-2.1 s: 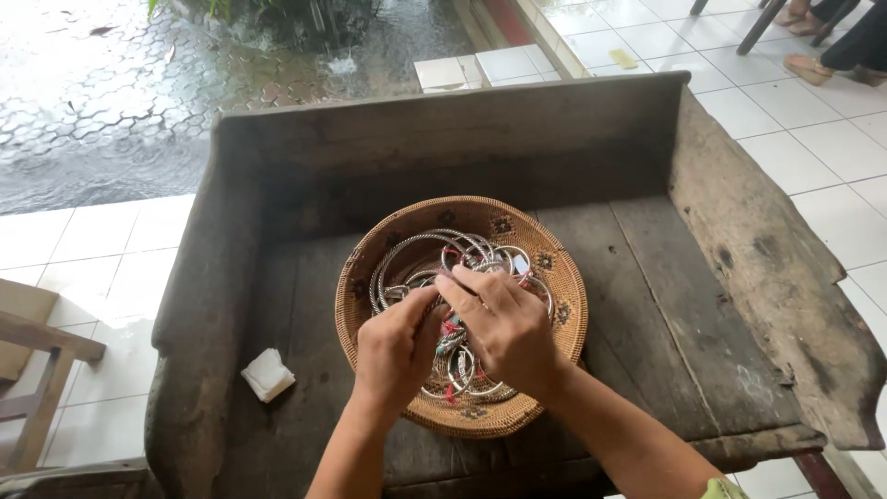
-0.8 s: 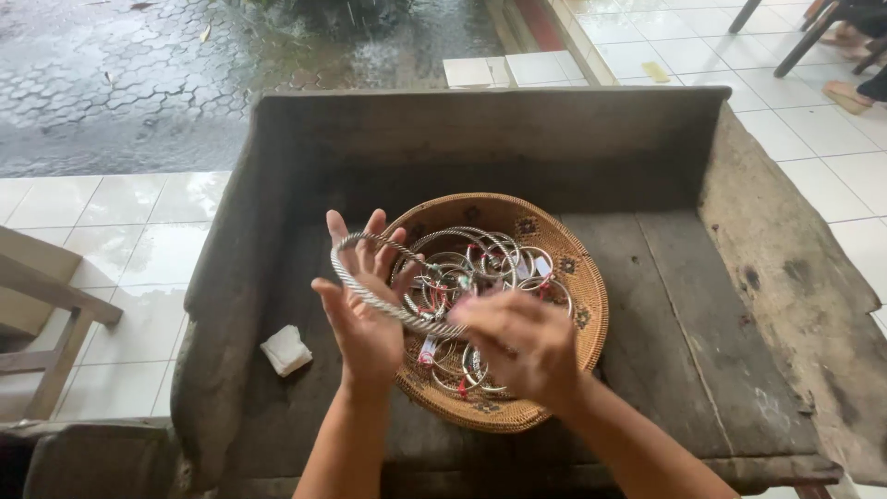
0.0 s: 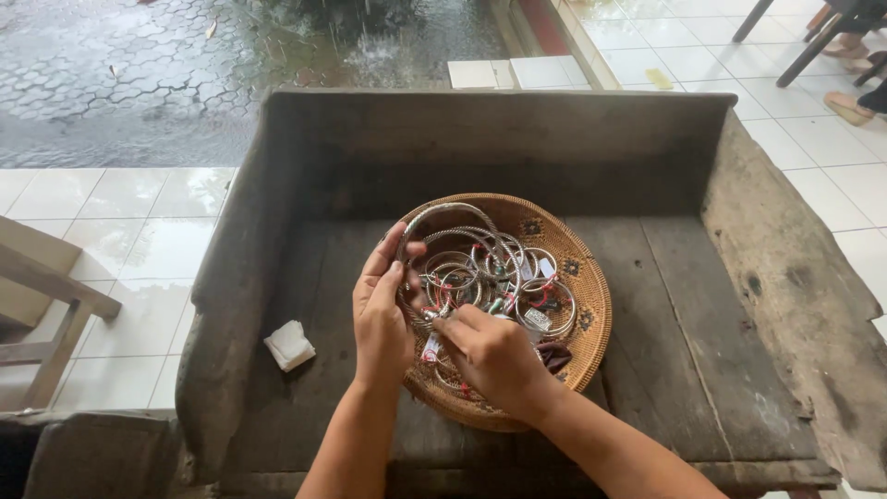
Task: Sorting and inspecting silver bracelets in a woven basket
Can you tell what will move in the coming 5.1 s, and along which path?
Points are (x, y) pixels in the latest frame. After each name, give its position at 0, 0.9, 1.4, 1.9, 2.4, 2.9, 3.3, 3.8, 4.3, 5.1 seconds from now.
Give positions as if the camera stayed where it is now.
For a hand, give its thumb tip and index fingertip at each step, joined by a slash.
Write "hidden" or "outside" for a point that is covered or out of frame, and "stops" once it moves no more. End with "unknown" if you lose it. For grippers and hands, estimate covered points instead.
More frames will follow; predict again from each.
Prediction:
twisted silver open bangle with turquoise tips: (457, 263) (486, 265) (479, 281) (490, 280) (509, 261) (494, 280) (485, 284) (503, 263) (477, 289) (499, 269)
small maroon polishing cloth: hidden (505, 246) (493, 255) (509, 253) (522, 252) (501, 247) (512, 252) (524, 257) (490, 271) (508, 252)
left hand: (400, 264)/(406, 227) (467, 288)/(472, 319) (469, 294)/(473, 323) (475, 297)/(475, 330) (481, 296)/(485, 319) (482, 296)/(481, 325) (484, 298)/(495, 313) (462, 288)/(482, 309) (478, 282)/(497, 309) (467, 297)/(482, 328)
right hand: (436, 334)/(441, 328) (519, 246)/(508, 221) (508, 272)/(487, 253) (520, 266)/(503, 242) (538, 238)/(533, 227) (522, 271)/(503, 247) (499, 296)/(483, 270) (540, 245)/(538, 232) (487, 292)/(467, 274) (514, 248)/(518, 231)

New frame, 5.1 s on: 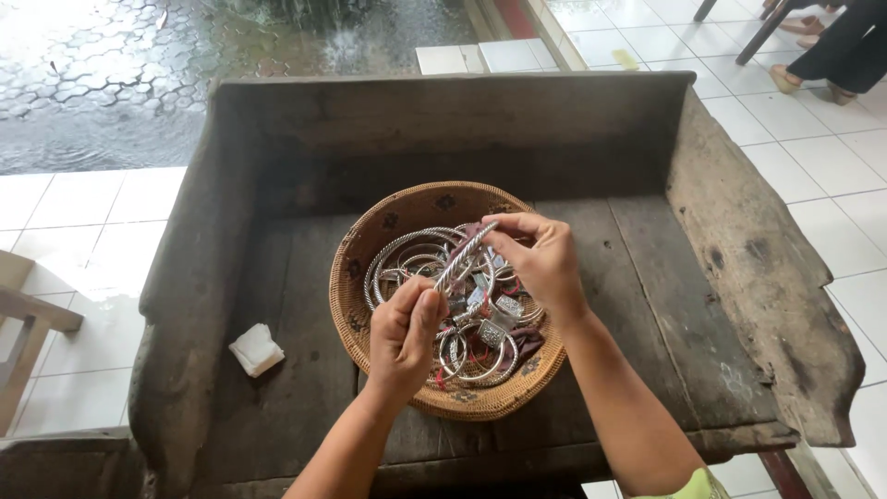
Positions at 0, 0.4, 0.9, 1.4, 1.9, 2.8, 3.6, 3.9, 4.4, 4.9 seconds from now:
twisted silver open bangle with turquoise tips: (464, 258) (463, 262) (475, 253) (474, 267) (465, 253) (440, 242) (433, 239) (454, 241) (475, 251) (461, 250)
small maroon polishing cloth: (474, 240) (426, 272) (505, 219) (490, 209) (477, 242) (462, 270) (461, 268) (466, 245) (464, 253) (507, 235)
left hand: (431, 289)/(450, 319) (417, 319)/(431, 344) (410, 273)/(427, 292) (458, 298)/(468, 307) (438, 282)/(453, 300) (439, 274)/(446, 278) (424, 270)/(438, 282) (441, 278)/(454, 295) (476, 303)/(472, 300) (489, 311)/(476, 315)
right hand: (480, 235)/(484, 218) (453, 267)/(444, 257) (518, 215)/(515, 209) (487, 237)/(473, 224) (490, 235)/(484, 222) (486, 252)/(469, 226) (492, 260)/(481, 264) (489, 241)/(478, 242) (489, 256)/(494, 249) (513, 232)/(516, 222)

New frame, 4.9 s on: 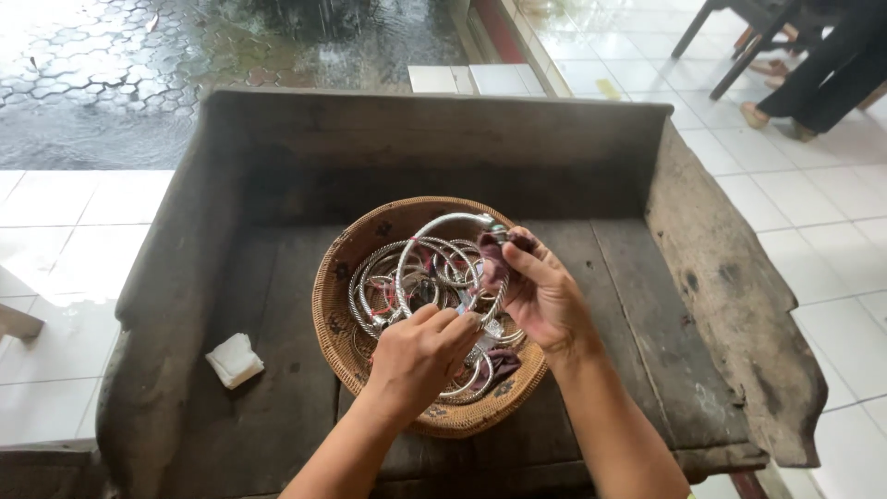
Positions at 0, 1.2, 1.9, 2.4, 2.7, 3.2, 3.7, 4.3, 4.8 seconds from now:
twisted silver open bangle with turquoise tips: (452, 268) (448, 285) (451, 304) (455, 303) (449, 300) (454, 300) (460, 296) (467, 314) (467, 327)
small maroon polishing cloth: (498, 255) (486, 258) (526, 286) (506, 284) (499, 289) (501, 282) (510, 295) (543, 263) (499, 308)
left hand: (478, 329)/(465, 333) (396, 266)/(419, 248) (399, 274)/(423, 253) (395, 276)/(418, 255) (390, 270)/(410, 250) (405, 279)/(424, 257) (410, 278)/(431, 259) (420, 289)/(442, 271) (430, 313)/(452, 293)
right hand: (504, 252)/(506, 242) (505, 240)/(489, 210) (520, 248)/(510, 262) (505, 245)/(484, 264) (526, 233)/(478, 254) (509, 271)/(494, 246) (513, 290)/(498, 272) (578, 252)/(553, 222) (502, 299)/(474, 296)

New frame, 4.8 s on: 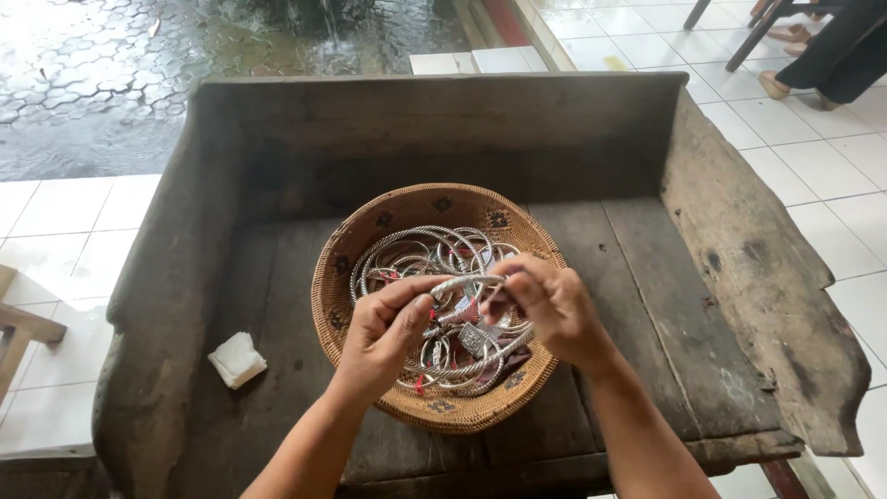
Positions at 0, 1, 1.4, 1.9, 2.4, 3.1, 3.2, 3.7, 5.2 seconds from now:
small maroon polishing cloth: (502, 295) (519, 296) (505, 294) (518, 293) (536, 266) (507, 289) (518, 288) (517, 283) (541, 281)
left hand: (428, 303)/(452, 281) (433, 294)/(461, 272) (440, 302)/(466, 281) (435, 303)/(463, 283) (430, 298)/(455, 281) (429, 293)/(455, 273) (430, 297)/(456, 280) (430, 296)/(455, 281) (458, 325)/(459, 360)
right hand: (503, 285)/(475, 283) (530, 255)/(479, 268) (509, 279)/(471, 249) (519, 274)/(491, 271) (547, 238)/(526, 230) (496, 295)/(488, 267) (496, 301)/(494, 273) (519, 274)/(502, 260) (503, 260)/(468, 249)

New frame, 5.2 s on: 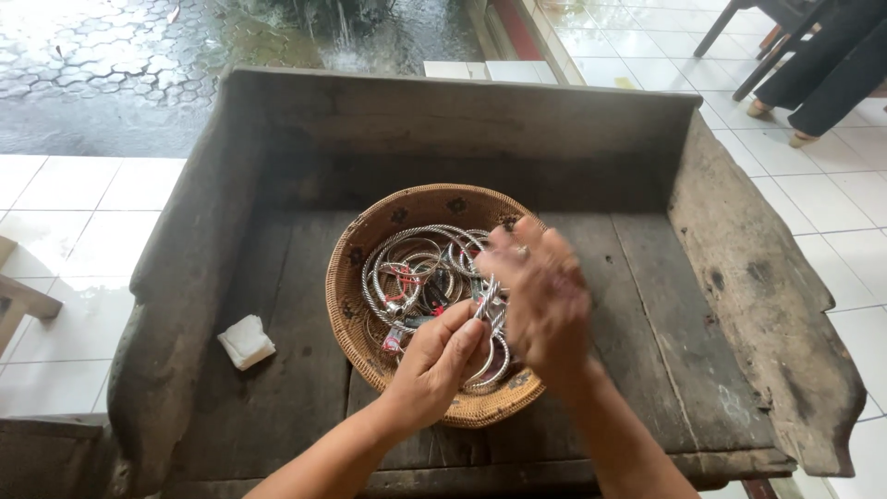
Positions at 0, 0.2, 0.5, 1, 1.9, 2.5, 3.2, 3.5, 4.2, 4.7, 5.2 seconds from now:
twisted silver open bangle with turquoise tips: (488, 302) (480, 313) (500, 292) (488, 300) (490, 316) (482, 314) (474, 310) (486, 302) (479, 306) (474, 304) (449, 309)
small maroon polishing cloth: (559, 286) (544, 312) (547, 251) (533, 264) (543, 279) (507, 314) (526, 303) (560, 267) (544, 250) (565, 249) (468, 297)
left hand: (479, 322)/(476, 356) (475, 326)/(478, 352) (474, 322)/(469, 353) (455, 303)/(455, 338) (439, 291)/(447, 321) (462, 306)/(472, 341) (469, 314)/(462, 345) (472, 316)/(462, 347) (441, 287)/(451, 318) (439, 284)/(453, 303) (469, 303)/(473, 297)
right hand: (522, 263)/(490, 249) (491, 297)/(467, 269) (532, 277)/(526, 233) (552, 263)/(515, 241) (536, 284)/(511, 281) (452, 307)/(427, 284) (466, 301)/(458, 284) (513, 282)/(490, 268) (561, 245)/(522, 235) (587, 233)/(558, 229) (497, 297)/(456, 272)

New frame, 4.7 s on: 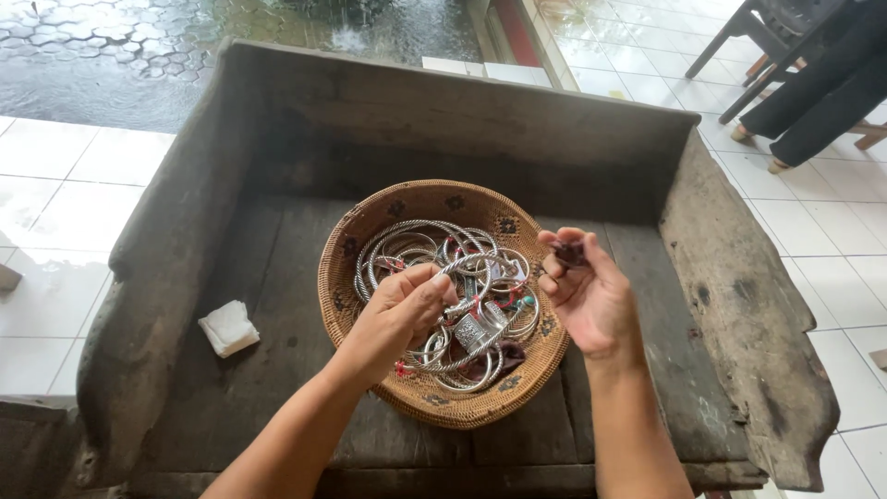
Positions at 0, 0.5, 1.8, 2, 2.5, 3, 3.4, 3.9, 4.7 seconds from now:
twisted silver open bangle with turquoise tips: (480, 302) (454, 305) (478, 303) (479, 303) (477, 309) (475, 315) (476, 321) (475, 305) (483, 296)
small maroon polishing cloth: (570, 254) (477, 294) (572, 261) (548, 259) (523, 280) (526, 290) (527, 308) (518, 278) (532, 257)
left hand: (446, 279)/(458, 300) (475, 301)/(478, 295) (454, 287)/(464, 306) (442, 276)/(456, 309) (440, 279)/(445, 312) (436, 278)/(433, 311) (444, 285)/(436, 320) (434, 268)/(456, 292) (438, 272)/(466, 252)
right hand: (593, 239)/(564, 233) (508, 297)/(466, 269) (572, 268)/(580, 264) (531, 269)/(545, 264) (501, 290)/(509, 265) (518, 298)/(514, 286) (516, 306)/(508, 306) (514, 276)/(503, 294) (526, 256)/(517, 231)

